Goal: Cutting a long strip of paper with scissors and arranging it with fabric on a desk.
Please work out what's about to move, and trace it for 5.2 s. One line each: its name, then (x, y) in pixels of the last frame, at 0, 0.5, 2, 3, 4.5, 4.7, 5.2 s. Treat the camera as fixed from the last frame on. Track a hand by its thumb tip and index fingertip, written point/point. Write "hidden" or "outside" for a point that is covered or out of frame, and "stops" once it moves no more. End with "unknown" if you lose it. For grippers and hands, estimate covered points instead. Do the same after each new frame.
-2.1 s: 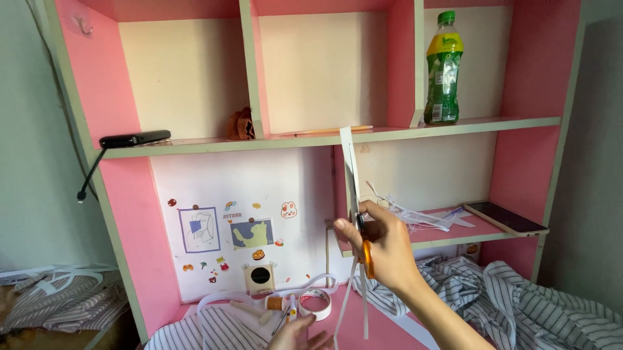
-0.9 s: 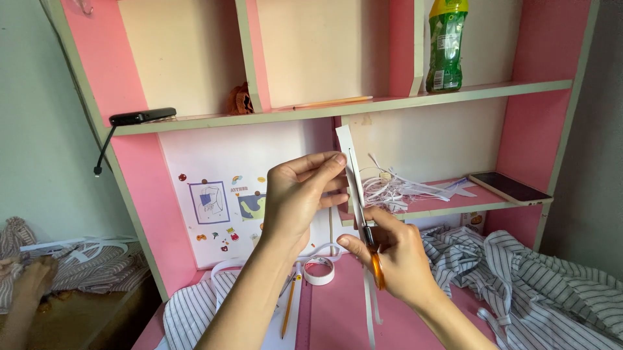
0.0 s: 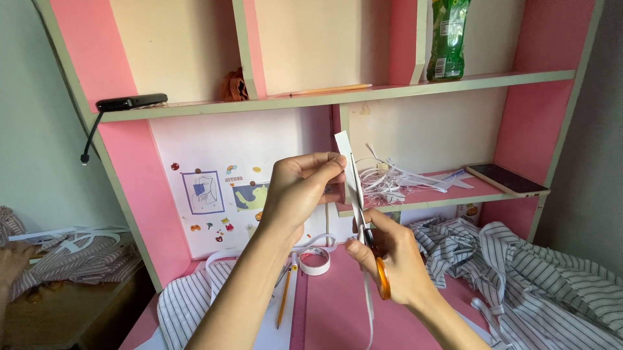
orange-handled scissors: (366, 231) (370, 224) (387, 228) (378, 217) (386, 177) (425, 144) (484, 112)
narrow white paper tape strip: (363, 243) (356, 239) (342, 233) (364, 244) (360, 213) (388, 207) (421, 168)
narrow white paper tape strip: (361, 243) (354, 239) (334, 233) (360, 244) (322, 211) (295, 209) (259, 226)
left hand: (343, 161)/(347, 161) (340, 160)/(342, 164) (333, 159)/(333, 164) (359, 163)/(362, 172) (342, 153)/(344, 164) (304, 145)/(308, 153) (240, 180)/(237, 189)
right hand: (344, 241)/(350, 239) (351, 233)/(361, 241) (376, 237)/(380, 255) (357, 217)/(356, 223) (366, 192)/(382, 155) (403, 145)/(422, 128) (455, 105)/(465, 104)

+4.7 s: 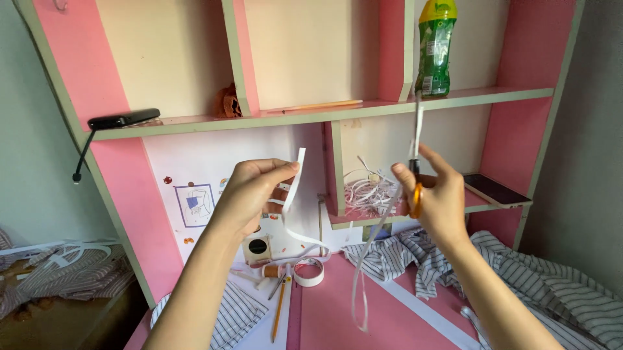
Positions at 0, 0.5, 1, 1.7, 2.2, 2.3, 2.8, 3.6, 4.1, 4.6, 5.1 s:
orange-handled scissors: (415, 165) (466, 135) (458, 129) (440, 147) (596, 229) outside outside (470, 281) (456, 283) (445, 244) (387, 320)
narrow white paper tape strip: (380, 226) (411, 187) (417, 189) (420, 207) (543, 295) (570, 320) outside (456, 318) (423, 298) (409, 313) (311, 259)
narrow white paper tape strip: (290, 232) (256, 246) (261, 241) (288, 219) (291, 219) (305, 213) (264, 205) (281, 193) stops
left hand: (298, 167)/(303, 175) (235, 200)/(232, 209) (237, 167)/(239, 174) (271, 115)/(262, 145) (272, 120)/(239, 135) (272, 118)/(237, 134) (274, 121)/(236, 132) (452, 264)/(452, 272) (414, 261)/(412, 269) (393, 287)/(391, 289) (276, 191)/(249, 177)
right hand: (393, 168)/(412, 150) (442, 129)/(451, 127) (433, 132)/(444, 129) (420, 161)/(425, 164) (568, 237)/(566, 226) outside/(608, 248) outside (517, 300)/(446, 284) (513, 332)/(405, 282) (465, 227)/(409, 244) (388, 343)/(392, 316)

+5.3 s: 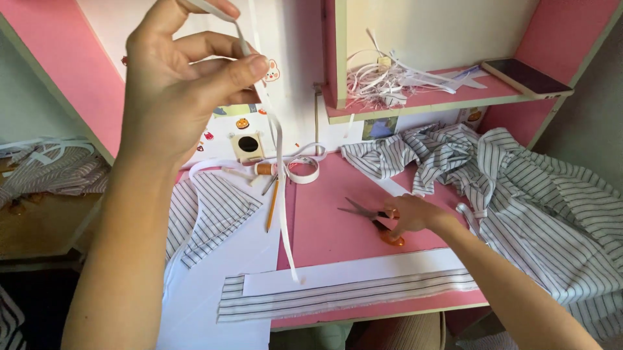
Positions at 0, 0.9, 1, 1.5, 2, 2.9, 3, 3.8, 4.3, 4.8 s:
narrow white paper tape strip: (279, 146) (351, 176) (351, 173) (370, 178) (392, 113) (492, 71) (502, 71) (389, 221) (364, 262) (366, 258)
left hand: (266, 62)/(231, 21) (384, 134)/outside (382, 136)/outside (394, 128)/outside (338, 243)/(343, 199) (393, 272)/(379, 221) (412, 254)/(395, 206) (256, 279)/(258, 256) (255, 276)/(257, 276) (261, 270)/(262, 271)
right hand: (393, 240)/(392, 218) (391, 69)/(389, 48) (394, 63)/(399, 50) (410, 22)/(418, 29) outside outside outside (523, 166)/(524, 172) (476, 246)/(476, 247) (466, 248)/(465, 250)

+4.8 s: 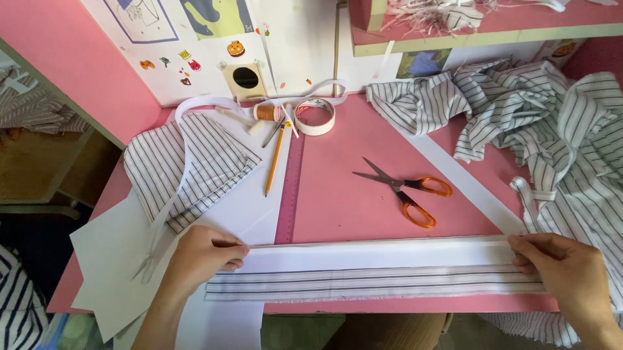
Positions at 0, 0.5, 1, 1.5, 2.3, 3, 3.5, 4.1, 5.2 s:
narrow white paper tape strip: (380, 242) (382, 247) (385, 249) (371, 248) (366, 247) (365, 247) (365, 246) (366, 242) (358, 244)
right hand: (514, 240)/(512, 241) (513, 234)/(518, 236) (515, 238)/(521, 240) (509, 233)/(513, 239) (506, 230)/(508, 239) (505, 227)/(504, 239) (509, 230)/(546, 233) (422, 269)/(455, 224) (350, 291)/(364, 234)

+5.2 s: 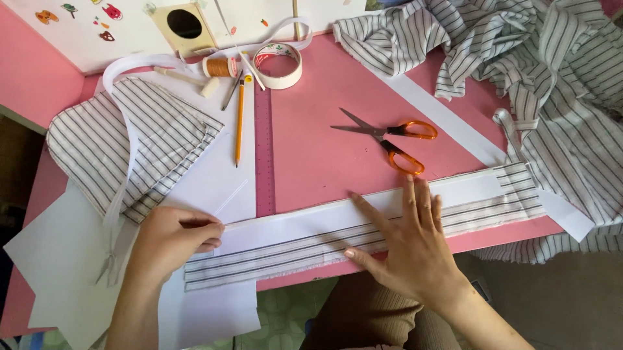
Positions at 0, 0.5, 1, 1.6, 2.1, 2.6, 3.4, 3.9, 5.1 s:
narrow white paper tape strip: (346, 202) (354, 201) (362, 200) (374, 206) stops
long striped fabric strip: (355, 239) (355, 239) (355, 239) (355, 239) (355, 239) (355, 239) (401, 249) (398, 247) (380, 256)
left hand: (221, 229)/(228, 227) (215, 231)/(220, 229) (209, 233)/(218, 232) (225, 217)/(226, 190) (261, 257)/(242, 217) (498, 207)/(491, 172) (544, 191)/(551, 190) (558, 195)/(557, 187) (514, 201)/(513, 194)
right hand: (347, 253)/(353, 191) (294, 270)/(310, 200) (272, 277)/(300, 204) (273, 291)/(278, 222) (314, 274)/(337, 195) (512, 207)/(538, 178) (545, 205)/(540, 193) (534, 209)/(530, 200) (542, 204)/(525, 209)

